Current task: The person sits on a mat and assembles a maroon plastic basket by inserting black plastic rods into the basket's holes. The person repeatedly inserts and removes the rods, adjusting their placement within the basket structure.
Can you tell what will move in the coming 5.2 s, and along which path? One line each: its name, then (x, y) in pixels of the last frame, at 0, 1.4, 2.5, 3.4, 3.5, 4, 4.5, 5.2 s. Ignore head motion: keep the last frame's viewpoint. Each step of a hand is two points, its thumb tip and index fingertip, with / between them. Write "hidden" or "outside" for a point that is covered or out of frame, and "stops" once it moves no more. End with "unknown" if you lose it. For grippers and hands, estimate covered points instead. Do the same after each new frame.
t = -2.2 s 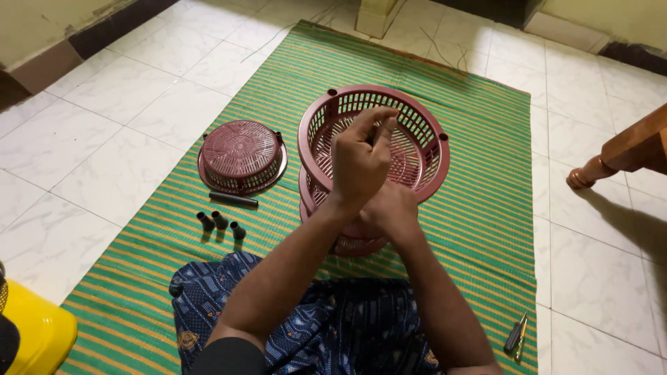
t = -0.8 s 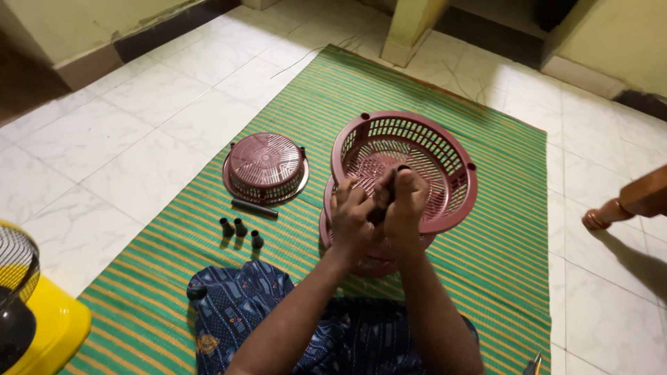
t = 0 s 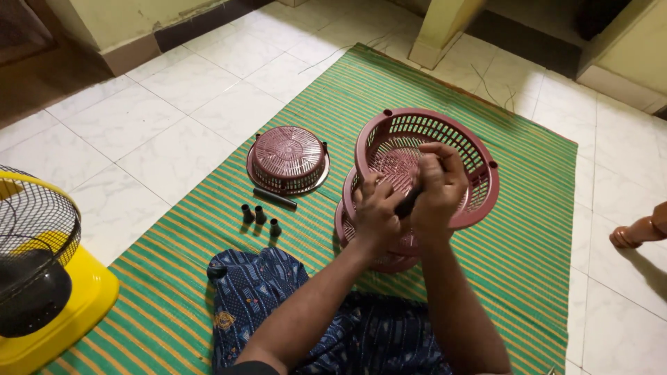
right hand: (433, 154)/(426, 150) (440, 150)/(420, 174) (430, 166)/(415, 186) (441, 166)/(420, 177) (434, 172)/(419, 175) (423, 169)/(412, 166) (435, 169)/(410, 172) (440, 169)/(435, 157)

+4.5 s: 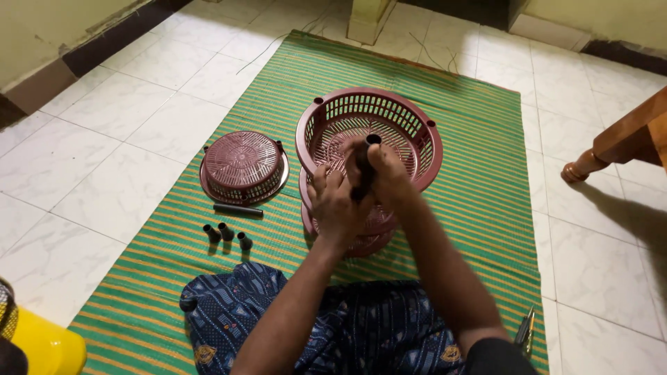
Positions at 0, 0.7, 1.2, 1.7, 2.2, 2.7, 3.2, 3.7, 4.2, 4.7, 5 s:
black plastic rod: (365, 169) (371, 168) (366, 171) (365, 167) (366, 170) (367, 168) (371, 168) (372, 168) (380, 170) (374, 163) (373, 162)
right hand: (376, 149)/(353, 157) (382, 148)/(376, 136) (377, 140)/(357, 147) (381, 142)/(361, 161) (363, 143)/(358, 161) (355, 146)/(364, 160) (365, 143)/(351, 141) (364, 150)/(369, 140) (368, 161)/(374, 147) (375, 150)/(369, 158) (356, 157)/(365, 152)

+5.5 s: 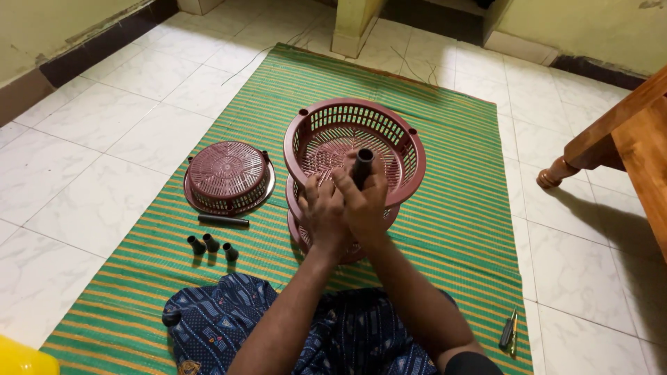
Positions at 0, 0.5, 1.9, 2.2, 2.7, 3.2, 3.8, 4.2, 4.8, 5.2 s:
maroon tiered basket rack: (352, 175) (351, 176) (341, 178) (341, 181) (340, 172) (338, 174) (341, 177) (338, 178) (324, 187) (299, 193)
black plastic rod: (359, 176) (352, 172) (377, 163) (381, 170) (380, 174) (378, 177) (383, 172) (408, 169) (261, 231) (215, 246)
left hand: (356, 197)/(343, 184) (363, 209)/(342, 188) unknown
right hand: (345, 165)/(349, 158) (367, 146)/(344, 156) (392, 142)/(374, 140) (395, 146)/(376, 149) (387, 153)/(379, 146) (381, 168)/(380, 147) (374, 187)/(387, 151) (411, 173)/(410, 146) (329, 222)/(331, 199) (318, 224)/(319, 208)

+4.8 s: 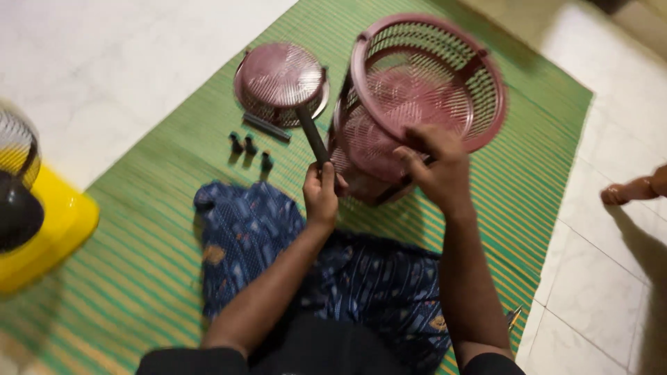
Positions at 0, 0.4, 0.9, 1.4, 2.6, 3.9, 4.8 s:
maroon tiered basket rack: (409, 112) (379, 111) (393, 107) (422, 110) (436, 93) (369, 125) (408, 133)
black plastic rod: (315, 141) (262, 142) (254, 132) stops
left hand: (327, 163)/(332, 166) (280, 155)/(282, 159) (312, 155)/(308, 148) (361, 142)/(353, 120) (390, 134)/(375, 106) (348, 218)/(367, 216) (443, 215)/(452, 204)
right hand: (400, 152)/(411, 129) (387, 151)/(394, 134) (389, 145)/(396, 131) (418, 146)/(445, 117) (499, 148)/(516, 135) (410, 189)/(417, 171) (450, 184)/(433, 163)

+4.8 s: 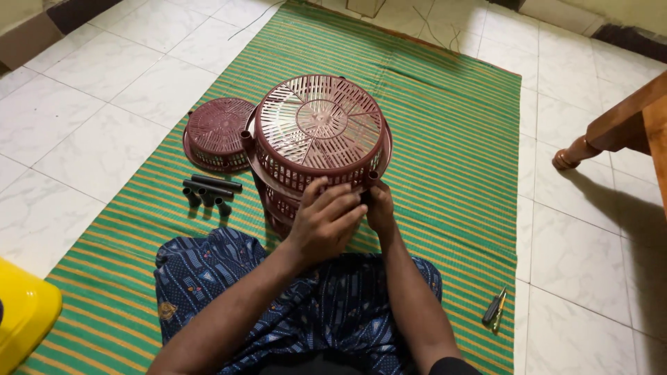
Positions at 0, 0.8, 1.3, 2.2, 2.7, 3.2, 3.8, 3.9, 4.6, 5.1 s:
maroon tiered basket rack: (317, 154) (324, 150) (333, 143) (319, 154) (345, 144) (316, 150) (308, 156) (309, 157) (318, 165) (320, 152)
left hand: (358, 218)/(362, 206) (371, 187)/(376, 172) (376, 181)/(378, 174) (250, 108)/(251, 98) (278, 217)/(279, 215) (292, 225)/(284, 225) (308, 202)/(297, 186) (313, 190)/(314, 182) (325, 195)/(324, 188) (322, 192)/(318, 188)
right hand: (378, 189)/(360, 175) (353, 198)/(353, 174) (365, 181)/(365, 165) (406, 178)/(411, 149) (335, 158)/(328, 99) (291, 193)/(276, 154) (340, 172)/(339, 165) (342, 171)/(340, 162) (335, 202)/(336, 188) (331, 198)/(329, 181)

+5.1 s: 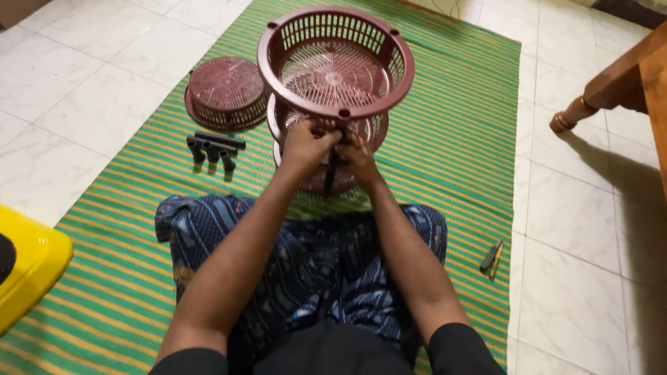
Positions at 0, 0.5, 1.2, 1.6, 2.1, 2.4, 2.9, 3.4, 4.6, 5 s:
maroon tiered basket rack: (332, 99) (334, 75) (337, 84) (328, 82) (330, 78) (330, 78) (325, 78) (336, 74) (334, 68) (337, 64)
left hand: (337, 134)/(332, 132) (354, 114)/(357, 84) (368, 122)/(346, 109) (373, 115)/(349, 106) (377, 110)/(353, 107) (376, 114)/(355, 107) (374, 109)/(354, 105) (336, 119)/(328, 74) (303, 87)/(317, 75) (356, 115)/(370, 82)
right hand: (340, 149)/(338, 133) (326, 155)/(328, 129) (324, 161)/(331, 143) (327, 146)/(339, 125) (326, 144)/(337, 124) (328, 141)/(328, 126) (334, 122)/(352, 107) (355, 127)/(367, 109) (376, 114)/(384, 103) (384, 112)/(385, 103)

